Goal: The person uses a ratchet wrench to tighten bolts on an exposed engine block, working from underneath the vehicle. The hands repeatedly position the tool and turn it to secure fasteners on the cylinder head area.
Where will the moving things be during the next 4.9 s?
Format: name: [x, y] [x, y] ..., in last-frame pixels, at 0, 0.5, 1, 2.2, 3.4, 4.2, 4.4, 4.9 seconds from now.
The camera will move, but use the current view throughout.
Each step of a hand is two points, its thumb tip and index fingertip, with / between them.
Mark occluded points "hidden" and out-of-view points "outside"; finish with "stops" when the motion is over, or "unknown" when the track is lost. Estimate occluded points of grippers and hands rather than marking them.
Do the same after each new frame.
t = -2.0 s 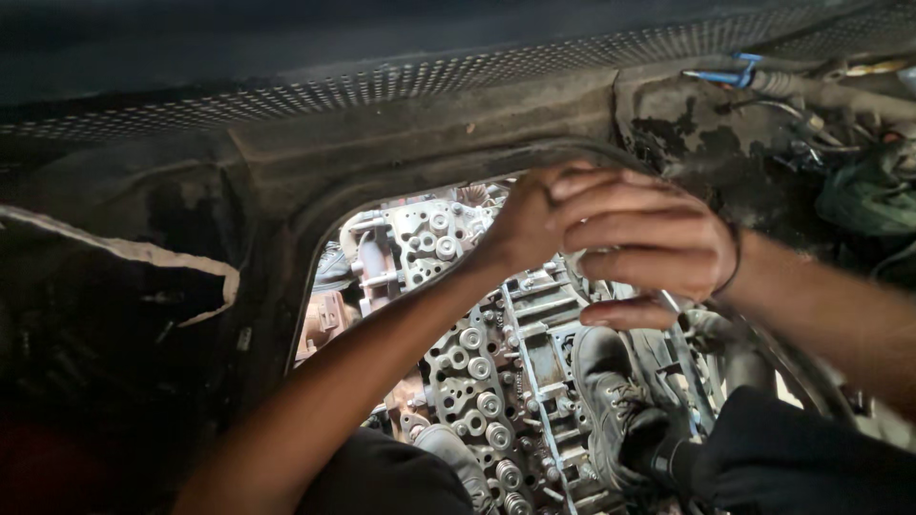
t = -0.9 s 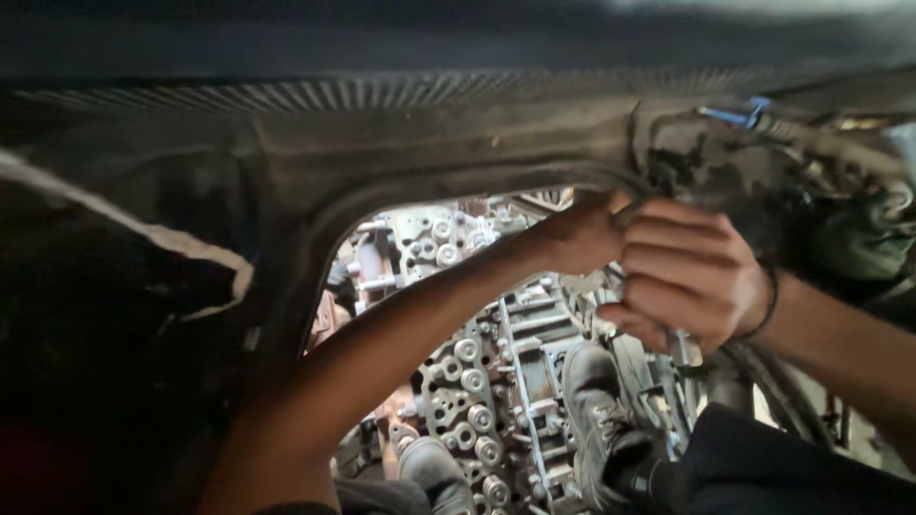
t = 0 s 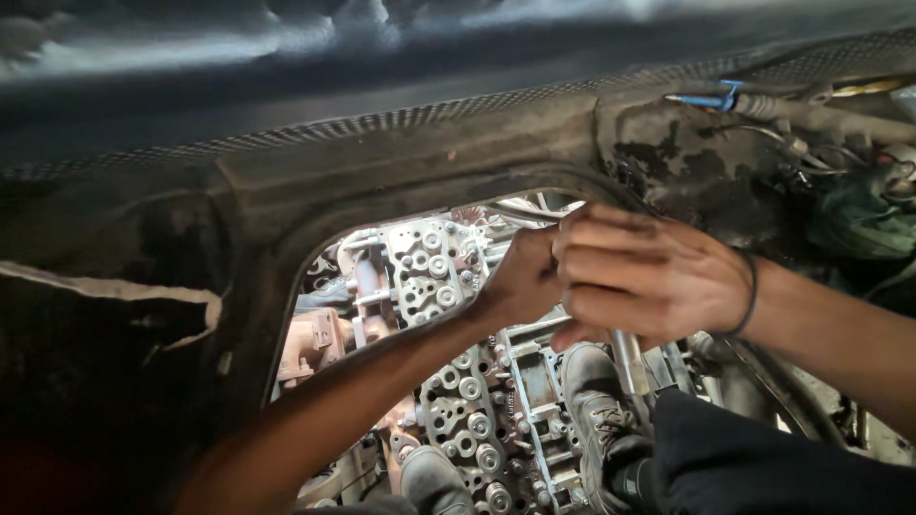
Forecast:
steel socket wrench with flat-ended handle: [613, 308] [604, 288] [529, 228] [535, 202] [531, 214] [486, 233] [444, 240] [354, 268]
left hand: [573, 263]/[576, 259] [595, 254]/[585, 236] [573, 218]/[596, 219] [512, 247]/[506, 216] [480, 227]/[509, 181] [418, 263]/[424, 221] [407, 290]/[392, 247] [287, 340]/[254, 275]
right hand: [555, 338]/[595, 297] [544, 314]/[562, 269] [492, 231]/[537, 207] [528, 244]/[504, 216] [507, 229]/[511, 213] [455, 252]/[481, 238] [416, 264]/[447, 248] [343, 288]/[387, 273]

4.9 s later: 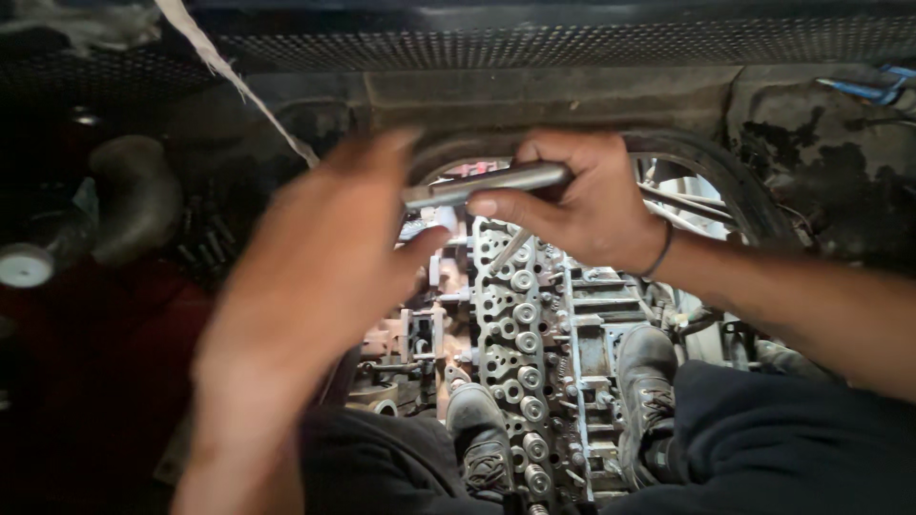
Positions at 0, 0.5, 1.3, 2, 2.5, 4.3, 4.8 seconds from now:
steel socket wrench with flat-ended handle: [494, 183] [574, 166] [474, 207] [526, 151] [511, 165] [569, 211] [468, 149]
left hand: [432, 232]/[411, 171] [542, 223]/[538, 226] [577, 228]/[587, 219] [601, 226]/[598, 223] [592, 212]/[585, 219] [582, 234]/[569, 212] [601, 216]/[594, 213]
right hand: [484, 197]/[519, 196] [590, 133]/[560, 149] [477, 256]/[459, 214] [566, 205]/[584, 198] [563, 212]/[601, 244] [523, 192]/[502, 114] [489, 318]/[406, 201]

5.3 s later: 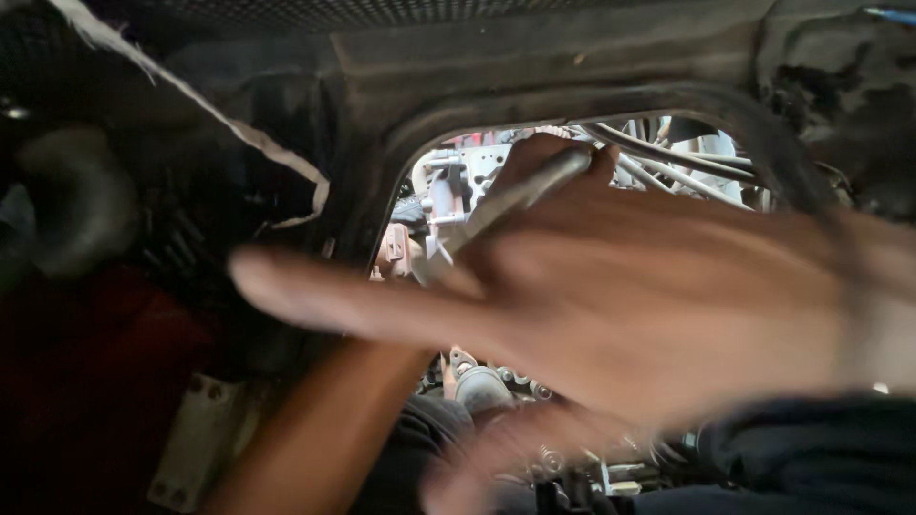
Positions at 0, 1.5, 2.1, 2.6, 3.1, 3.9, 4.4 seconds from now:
steel socket wrench with flat-ended handle: [522, 193] [519, 164] [519, 187] [530, 178] [524, 179] [405, 151] hidden
left hand: [602, 173]/[590, 195] [550, 167]/[544, 156] [558, 174]/[542, 192] [542, 178]/[540, 180] [547, 187]/[554, 176] [564, 209]/[567, 199] [573, 198]/[557, 203]
right hand: [476, 458]/[353, 265] [554, 339]/[445, 157] [546, 368]/[438, 201] [538, 351]/[447, 154] [523, 300]/[460, 118] [438, 315]/[339, 155] [428, 320]/[306, 120]

